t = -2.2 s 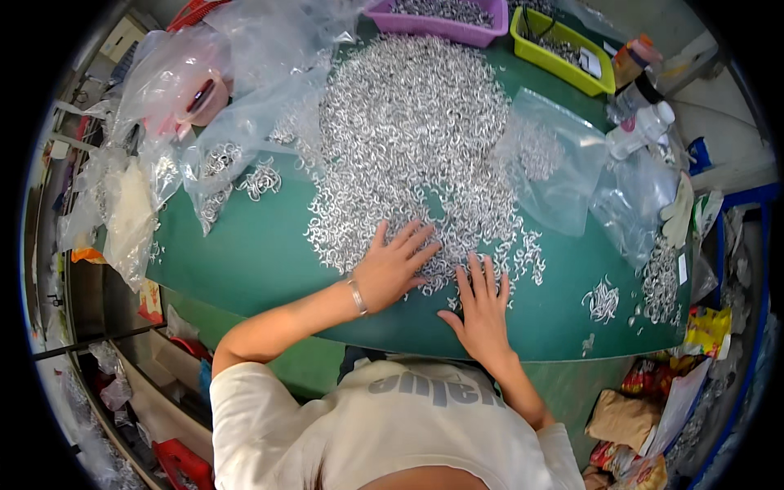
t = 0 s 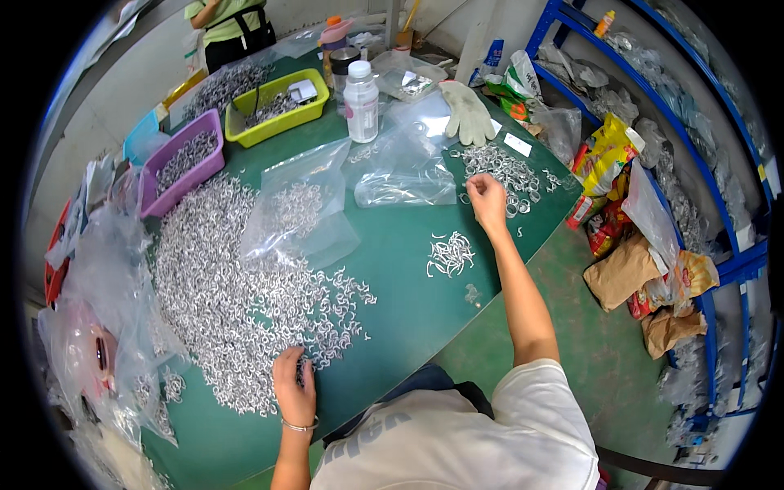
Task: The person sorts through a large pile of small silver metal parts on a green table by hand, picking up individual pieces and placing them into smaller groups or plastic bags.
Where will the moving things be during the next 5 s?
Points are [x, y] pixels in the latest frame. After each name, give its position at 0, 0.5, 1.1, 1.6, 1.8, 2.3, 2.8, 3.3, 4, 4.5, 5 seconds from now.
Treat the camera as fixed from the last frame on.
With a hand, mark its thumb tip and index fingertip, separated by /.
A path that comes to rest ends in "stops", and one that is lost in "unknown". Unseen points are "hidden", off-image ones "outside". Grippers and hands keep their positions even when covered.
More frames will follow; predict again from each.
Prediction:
left hand: [306, 365]/[299, 351] [308, 365]/[301, 352] [333, 369]/[325, 350] [297, 387]/[291, 375] [319, 379]/[311, 367] [319, 397]/[312, 380] [337, 391]/[329, 375] [335, 389]/[331, 366] [350, 386]/[337, 370] [357, 389]/[352, 377] [355, 380]/[355, 366]
right hand: [466, 185]/[468, 184] [451, 166]/[454, 165] [408, 248]/[402, 235] [355, 337]/[344, 330] [343, 344]/[328, 335] [352, 374]/[330, 361] [362, 363]/[340, 353] [373, 355]/[344, 350] [370, 373]/[353, 357] [378, 369]/[364, 355] [402, 347]/[394, 342]

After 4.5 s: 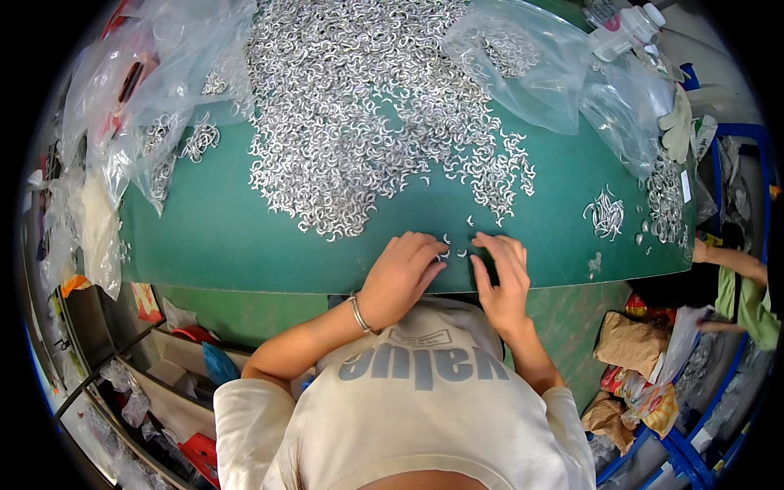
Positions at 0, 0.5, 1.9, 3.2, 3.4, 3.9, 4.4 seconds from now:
left hand: [435, 264]/[443, 249] [437, 252]/[453, 239] [456, 245]/[489, 227] [436, 241]/[458, 220] [439, 237]/[458, 209] [447, 242]/[476, 217] [424, 243]/[443, 217]
right hand: [472, 259]/[476, 237] [504, 255]/[505, 246] [519, 221]/[543, 191] [511, 205]/[523, 170] [506, 217]/[521, 182] [518, 216]/[527, 186] unknown

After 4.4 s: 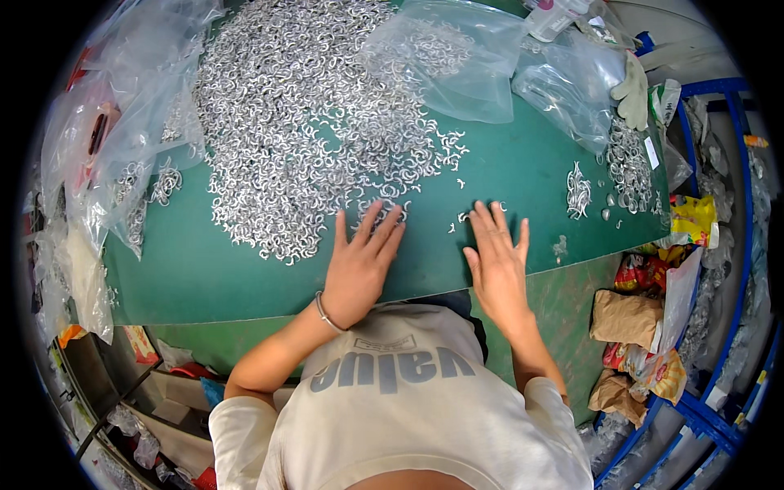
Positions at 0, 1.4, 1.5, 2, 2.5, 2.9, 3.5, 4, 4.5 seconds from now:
left hand: [381, 254]/[395, 225] [432, 264]/[454, 237] [427, 267]/[450, 242] [425, 274]/[448, 249] [412, 286]/[438, 263] [390, 265]/[412, 240] [411, 242]/[446, 215] [390, 244]/[415, 218] [382, 268]/[406, 243]

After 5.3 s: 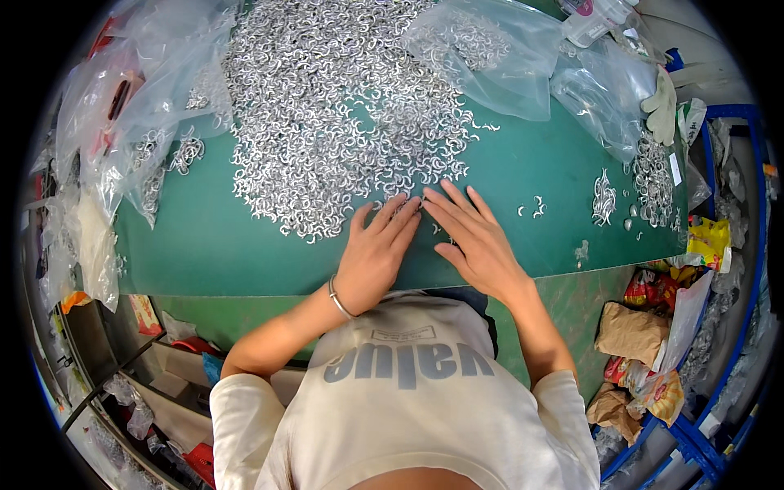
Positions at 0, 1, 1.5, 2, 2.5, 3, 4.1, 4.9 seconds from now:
left hand: [394, 242]/[414, 216] [385, 240]/[401, 210] [396, 237]/[419, 212] [411, 221]/[427, 189] [410, 217]/[436, 187] [409, 220]/[433, 190] [414, 221]/[450, 197] [411, 253]/[427, 215]
right hand: [437, 251]/[429, 210] [452, 244]/[453, 212] [446, 215]/[446, 185] [468, 232]/[463, 206] [483, 207]/[467, 183] [493, 217]/[483, 194] [492, 196]/[480, 177] [465, 245]/[462, 206]

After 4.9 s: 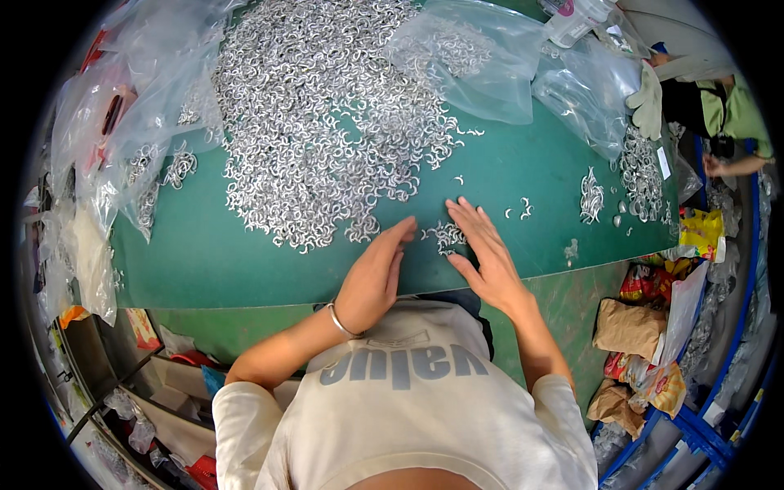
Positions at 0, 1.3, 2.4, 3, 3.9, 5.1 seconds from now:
small bunch of curved silver metal parts: [446, 236] [441, 242] [352, 287] [216, 247] [194, 245] [194, 245]
left hand: [402, 259]/[416, 221] [419, 249]/[438, 223] [354, 270]/[378, 263] [333, 286]/[365, 276] [316, 203]/[286, 163] [317, 193]/[308, 173]
right hand: [454, 250]/[450, 211] [446, 253]/[443, 216] [348, 305]/[315, 271] [214, 280]/[195, 239] [336, 204]/[324, 175] [408, 165]/[399, 146]

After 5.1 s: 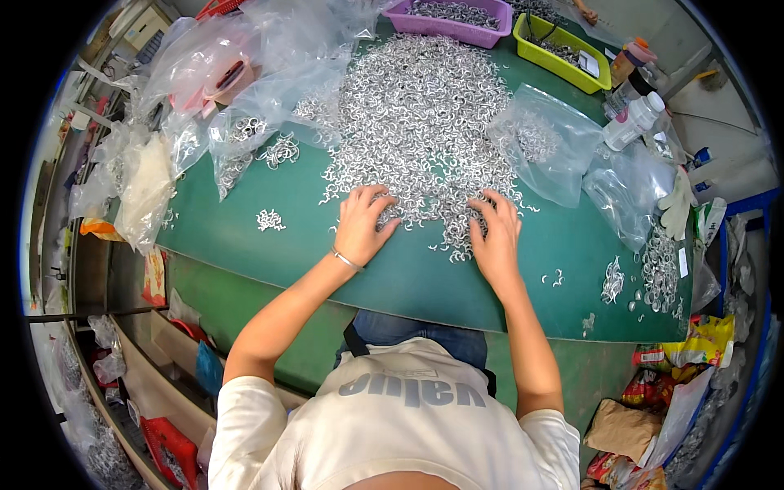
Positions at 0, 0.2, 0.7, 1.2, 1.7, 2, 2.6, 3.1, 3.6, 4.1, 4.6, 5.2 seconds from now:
left hand: [394, 221]/[393, 203] [394, 227]/[395, 205] [391, 228]/[410, 205] [424, 285]/[459, 268] [390, 226]/[410, 200] [367, 196]/[378, 174] [120, 264]/[105, 262] [370, 266]/[369, 222] [401, 198]/[399, 168] [414, 237]/[432, 218] [406, 265]/[422, 244] [406, 275]/[419, 253]
right hand: [475, 222]/[473, 204] [447, 244]/[460, 210] [423, 294]/[413, 267] [459, 280]/[487, 246] [397, 237]/[414, 199] [433, 216]/[429, 196] [377, 277]/[358, 241] [410, 203]/[413, 166] [466, 185]/[470, 169] [442, 259]/[438, 228] [455, 252]/[453, 234] [460, 261]/[463, 239]

